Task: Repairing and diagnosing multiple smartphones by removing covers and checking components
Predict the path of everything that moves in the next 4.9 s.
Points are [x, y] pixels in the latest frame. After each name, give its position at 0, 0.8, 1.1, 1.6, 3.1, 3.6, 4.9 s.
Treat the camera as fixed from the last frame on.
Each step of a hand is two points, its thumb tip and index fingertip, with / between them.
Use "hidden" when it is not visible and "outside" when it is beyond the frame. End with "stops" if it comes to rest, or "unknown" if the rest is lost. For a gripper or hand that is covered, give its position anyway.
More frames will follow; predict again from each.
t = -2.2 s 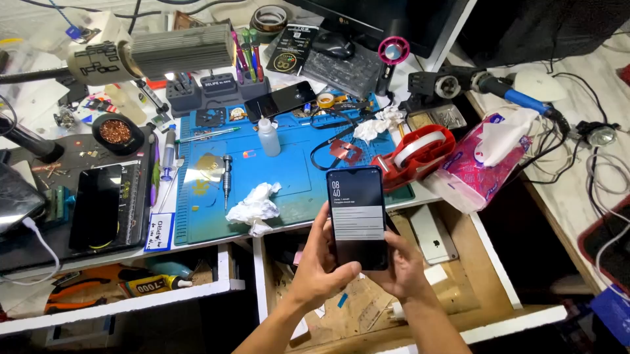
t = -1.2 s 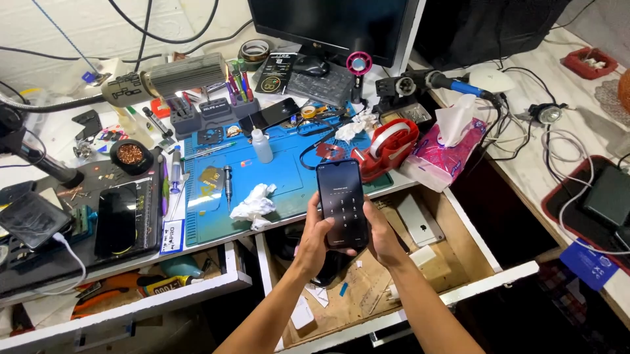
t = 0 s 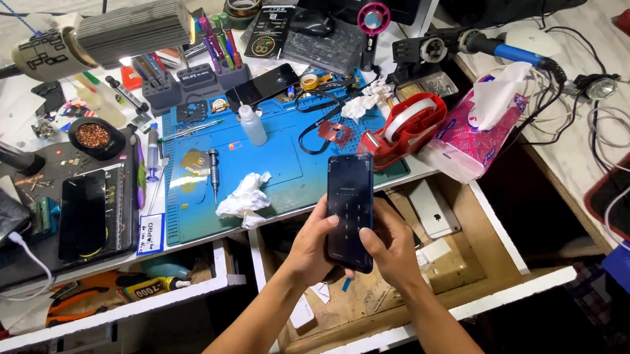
blue-edged smartphone: [349, 212] [347, 211] [349, 211] [340, 208] [406, 184] [539, 207] [491, 201]
left hand: [338, 220]/[344, 187] [333, 220]/[337, 187] [331, 227]/[334, 188] [322, 213]/[332, 204] [375, 178]/[403, 163] [530, 216]/[510, 155] [467, 222]/[464, 150]
right hand: [363, 227]/[355, 197] [380, 219]/[355, 200] [382, 213]/[356, 206] [373, 221]/[345, 197] [450, 202]/[421, 160] [570, 239]/[590, 191] [518, 236]/[536, 194]

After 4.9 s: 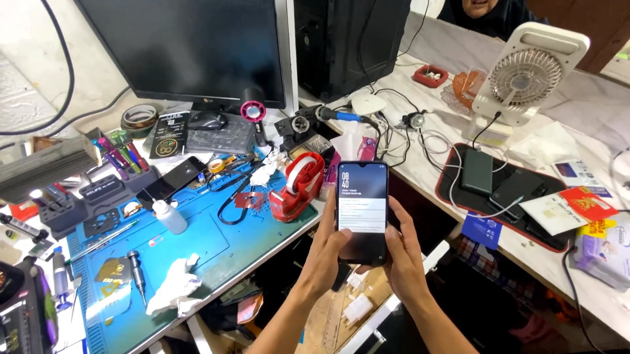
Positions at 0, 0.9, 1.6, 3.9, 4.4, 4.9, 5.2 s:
blue-edged smartphone: [362, 212] [374, 217] [384, 221] hidden [334, 264] [237, 245] [237, 238]
left hand: [347, 231]/[334, 185] [370, 251]/[349, 185] [395, 274]/[371, 193] unknown
right hand: [387, 230]/[390, 199] [401, 233]/[400, 201] [397, 237]/[390, 208] unknown

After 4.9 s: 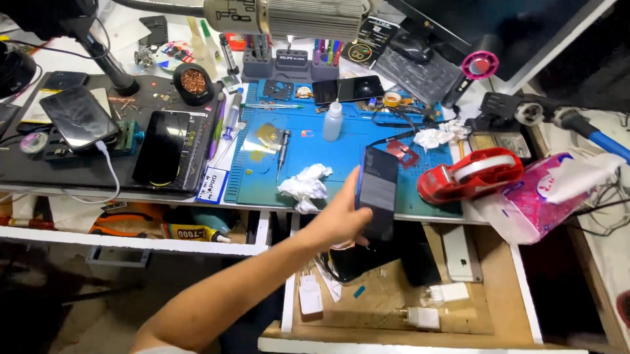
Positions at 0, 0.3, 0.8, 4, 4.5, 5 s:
blue-edged smartphone: [377, 194] [370, 182] [365, 174] stops
dark smartphone with stickers on its back: hidden [448, 169] [421, 173] [379, 222] [378, 222] [372, 219]
clear yellowish phone case: hidden [448, 169] [421, 173] [379, 222] [378, 222] [372, 219]
left hand: [371, 213]/[362, 165] [363, 194]/[360, 165] [342, 191]/[348, 162] unknown
right hand: outside [485, 206]/[477, 185] [441, 207]/[427, 192] [396, 229]/[389, 253] [398, 222]/[394, 249] [390, 220]/[390, 247]

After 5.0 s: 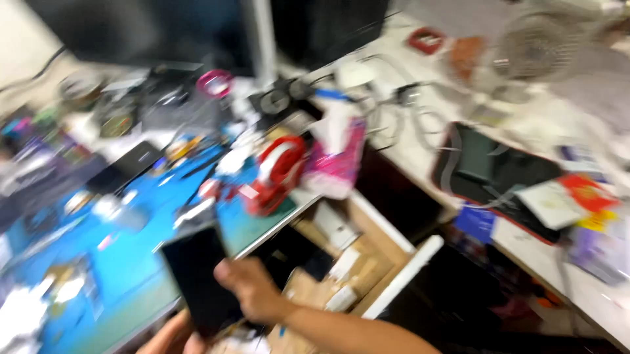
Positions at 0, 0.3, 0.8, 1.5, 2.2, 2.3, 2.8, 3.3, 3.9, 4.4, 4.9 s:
dark smartphone with stickers on its back: [203, 279] [215, 275] [204, 299] [181, 324] [183, 325] [182, 326] [185, 326] [183, 325] [185, 330] [188, 322] [185, 327]
clear yellowish phone case: [203, 279] [215, 275] [204, 299] [181, 324] [183, 325] [182, 326] [185, 326] [183, 325] [185, 330] [188, 322] [185, 327]
left hand: [199, 337]/[202, 307] [188, 352]/[203, 319] [114, 313]/[122, 282] [98, 323]/[131, 323] [102, 337]/[121, 304] [99, 339]/[124, 306] [111, 329]/[133, 309] [103, 335]/[130, 308] [109, 343]/[127, 307] [123, 341]/[122, 305] [111, 333]/[111, 303]
right hand: [220, 266]/[240, 287] [237, 252]/[221, 267] [206, 281]/[191, 284] [197, 299]/[191, 296] [196, 305]/[201, 308] [195, 306]/[197, 309] [199, 305]/[204, 312] [197, 304]/[206, 311] [197, 310]/[213, 316] [199, 301]/[192, 302] [199, 306]/[205, 313]

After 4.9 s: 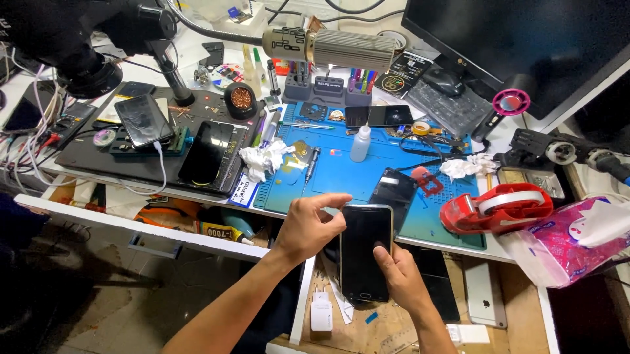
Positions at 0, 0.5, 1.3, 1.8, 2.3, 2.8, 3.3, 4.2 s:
dark smartphone with stickers on its back: [366, 253] [365, 254] [367, 251] [369, 253] [368, 253] [374, 261] [371, 239] [391, 240]
clear yellowish phone case: [366, 253] [365, 254] [367, 251] [369, 254] [368, 254] [375, 261] [373, 238] [396, 241]
left hand: [344, 215]/[353, 197] [339, 214]/[349, 203] [340, 214]/[356, 199] [341, 215]/[357, 204] [341, 212]/[356, 205] [350, 222]/[365, 203] [338, 214]/[344, 201] [388, 275]/[383, 220]
right hand: [377, 248]/[368, 254] [377, 249]/[372, 262] [377, 246]/[375, 263] [377, 248]/[374, 265] [377, 251]/[371, 263] [384, 246]/[360, 256] [441, 234]/[376, 231] [409, 247]/[387, 218]

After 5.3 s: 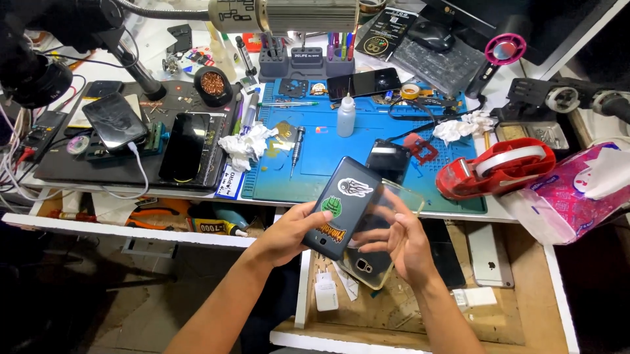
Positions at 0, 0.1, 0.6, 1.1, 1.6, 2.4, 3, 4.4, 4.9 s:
dark smartphone with stickers on its back: [341, 206] [331, 193] [338, 235] [361, 200] [393, 195] [381, 205] [357, 216] [410, 213] [407, 206]
clear yellowish phone case: [382, 234] [381, 233] [397, 271] [376, 253] [299, 173] [278, 172] stops
left hand: [331, 216]/[344, 214] [321, 204]/[334, 200] [309, 218]/[336, 224] [327, 237]/[321, 194] [272, 175]/[278, 154] [375, 209]/[381, 198] [343, 204]/[358, 191] [374, 227]/[373, 217] outside
right hand: [398, 216]/[379, 187] [402, 217]/[382, 188] [397, 234]/[364, 229] [390, 229]/[360, 208] [401, 215]/[392, 192] [385, 225]/[416, 173] [390, 234]/[374, 194] [415, 210]/[401, 186] [415, 204]/[401, 183]

